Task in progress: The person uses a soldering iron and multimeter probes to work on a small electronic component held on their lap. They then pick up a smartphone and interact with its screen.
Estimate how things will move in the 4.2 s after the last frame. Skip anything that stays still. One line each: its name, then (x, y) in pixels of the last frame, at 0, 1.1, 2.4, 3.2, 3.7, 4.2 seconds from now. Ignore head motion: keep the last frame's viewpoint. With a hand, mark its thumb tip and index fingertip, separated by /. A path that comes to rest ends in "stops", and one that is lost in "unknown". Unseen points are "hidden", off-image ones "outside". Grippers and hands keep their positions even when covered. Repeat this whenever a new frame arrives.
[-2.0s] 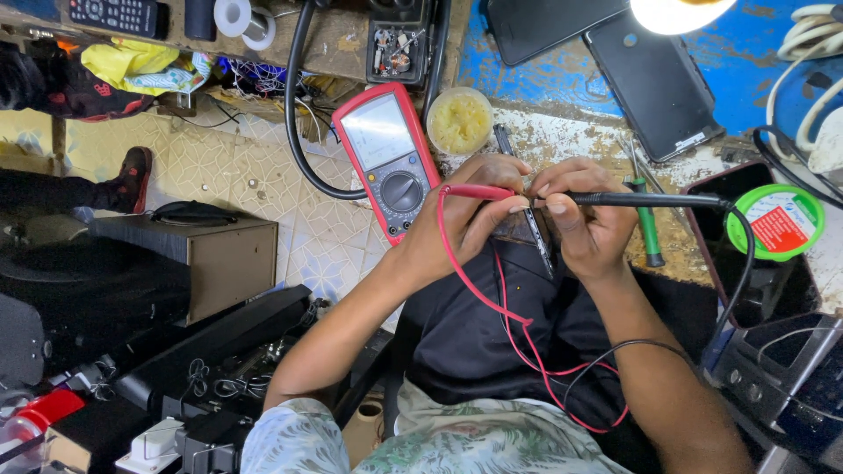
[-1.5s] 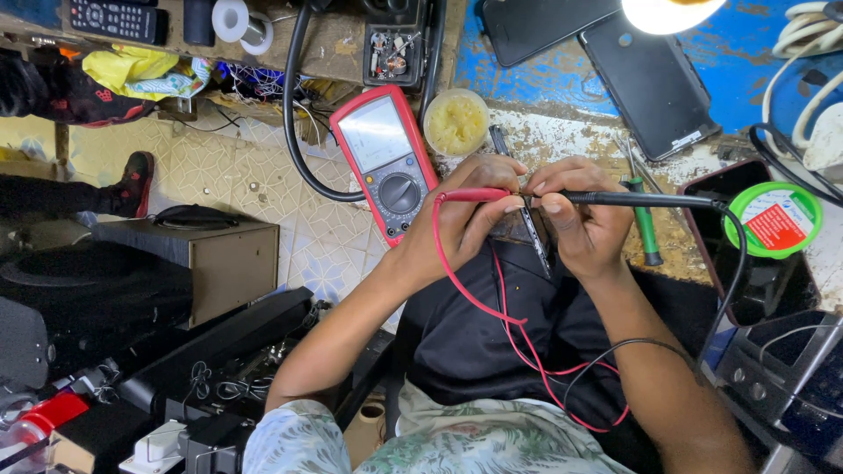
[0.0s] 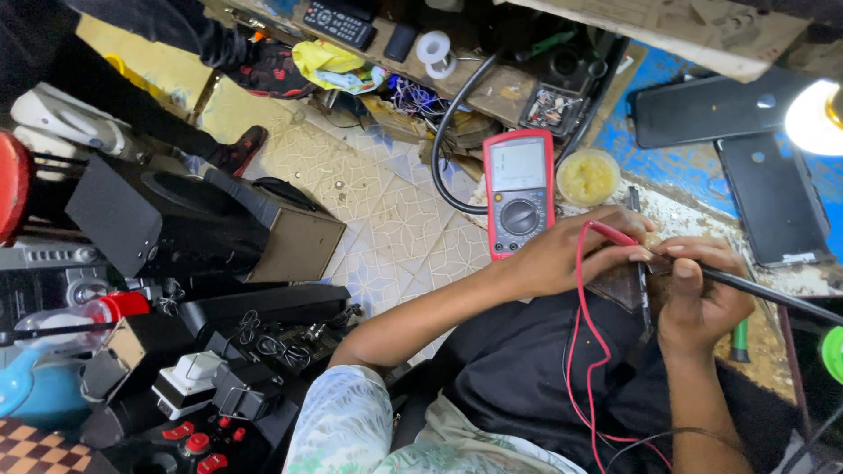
black multimeter probe: (751, 287) (732, 272) (724, 265) stops
left hand: (635, 255)/(645, 248) (631, 254)/(647, 252) (628, 257)/(642, 255) (626, 258)/(639, 257) (628, 261)/(640, 260) (623, 266)/(628, 266)
right hand: (685, 260)/(674, 254) (698, 253)/(692, 236) (701, 252)/(695, 235) (693, 253)/(690, 239) stops

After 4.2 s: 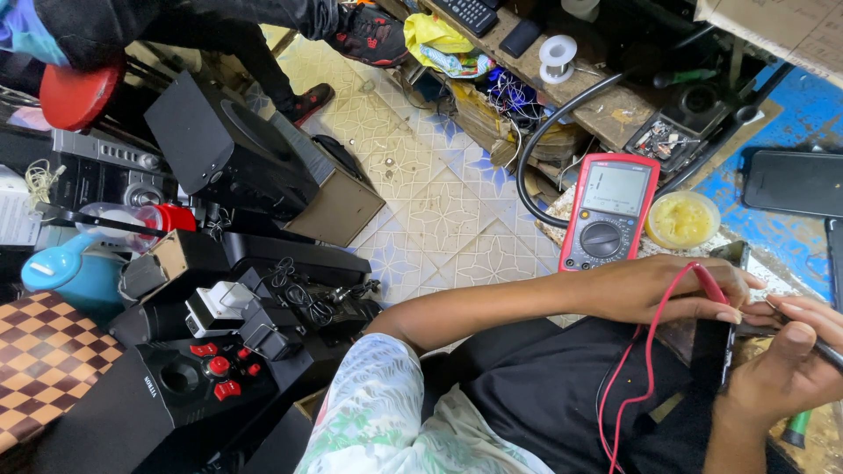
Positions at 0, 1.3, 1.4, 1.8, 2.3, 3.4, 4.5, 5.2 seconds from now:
red multimeter probe: (709, 283) (702, 274) (702, 273) (703, 273) (697, 270) (688, 244) (693, 255) (697, 256)
black multimeter probe: (819, 346) (815, 339) (816, 339) (814, 339) (820, 341) (808, 333) (802, 328) outside
left hand: (731, 317)/(729, 319) (729, 309)/(735, 318) (729, 308)/(732, 317) (731, 308)/(737, 317) (728, 305)/(749, 301) (725, 265)/(749, 264) (729, 278)/(753, 270) (734, 281)/(755, 268)

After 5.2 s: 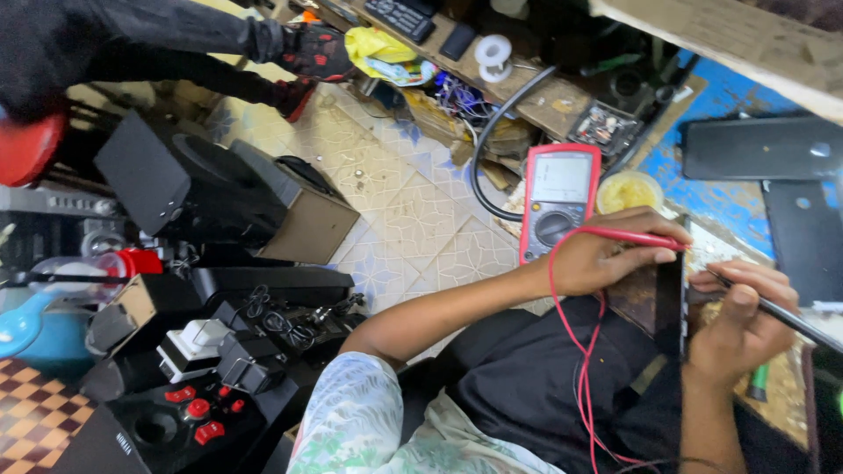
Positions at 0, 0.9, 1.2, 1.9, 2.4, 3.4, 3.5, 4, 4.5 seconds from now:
red multimeter probe: (636, 238) (659, 257) (656, 256) (652, 257) (651, 261) (658, 264) stops
black multimeter probe: (780, 313) (810, 350) (807, 351) (833, 343) (821, 338) (794, 338) stops
left hand: (671, 258)/(689, 243) (704, 279)/(725, 263) (703, 279)/(725, 262) (708, 280)/(715, 270) (703, 284)/(707, 270) (698, 282)/(700, 270) stops
right hand: (748, 292)/(734, 276) (755, 309)/(741, 289) (753, 310)/(736, 288) (767, 304)/(733, 292) (755, 301)/(724, 290) (733, 302)/(710, 290) stops

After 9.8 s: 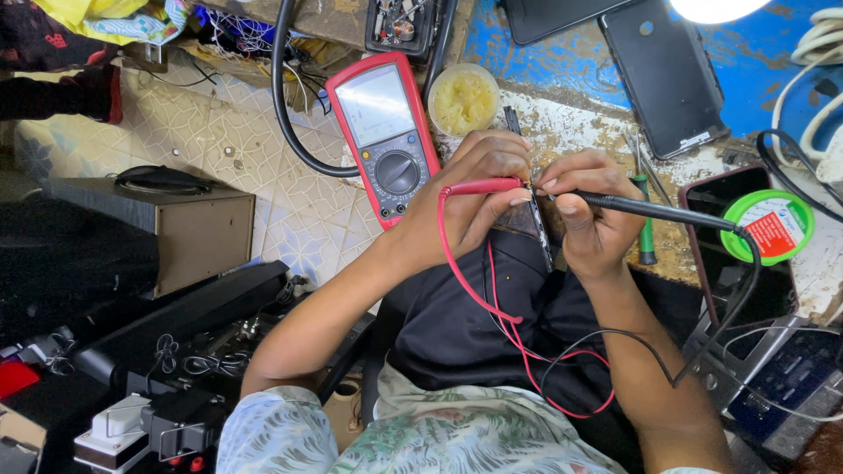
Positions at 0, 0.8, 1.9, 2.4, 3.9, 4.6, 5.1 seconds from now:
black multimeter probe: (645, 209) (645, 209) (647, 208) (640, 211) (638, 217) (649, 208) (661, 223)
right hand: (566, 198)/(550, 187) (567, 199)/(549, 188) (567, 200)/(551, 188) (563, 200)/(548, 187) (560, 201)/(545, 191) (576, 203)/(554, 190) (606, 197)/(574, 179)

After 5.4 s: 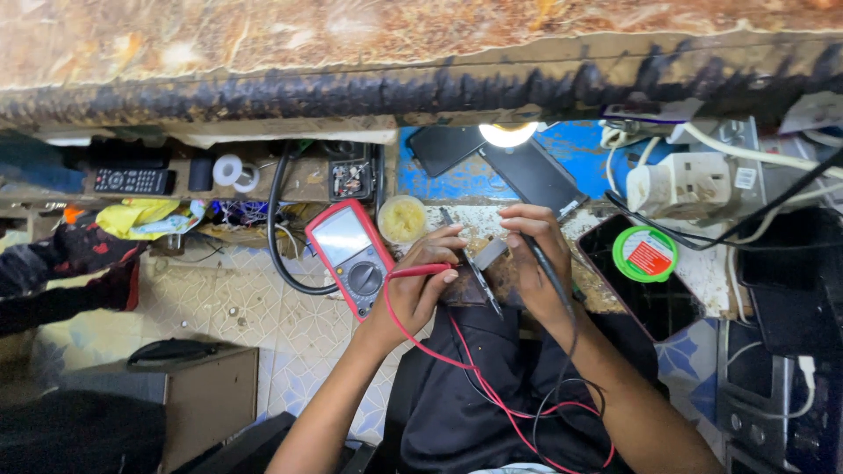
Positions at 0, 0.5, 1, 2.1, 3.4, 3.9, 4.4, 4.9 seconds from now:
red multimeter probe: (421, 270) (423, 270) (427, 277) (417, 288) (436, 335) (475, 424) (487, 405) (490, 400)
black multimeter probe: (548, 270) (579, 415) hidden hidden hidden hidden hidden hidden
black smartphone: (777, 250) (777, 250) (777, 250) (733, 360) (555, 303) (556, 256) stops
left hand: (455, 270)/(457, 263) (457, 272)/(467, 271) (467, 281)/(472, 274) (454, 279)/(461, 264) (473, 324)/(482, 311) (529, 429)/(538, 405) (543, 404)/(549, 384) (544, 398)/(551, 380)
right hand: (515, 234)/(502, 223) (586, 401)/(540, 370) (802, 321)/(792, 309) (797, 363)/(781, 337) (620, 289)/(557, 242) (618, 232)/(545, 189) (604, 226)/(545, 191) (607, 233)/(533, 197)

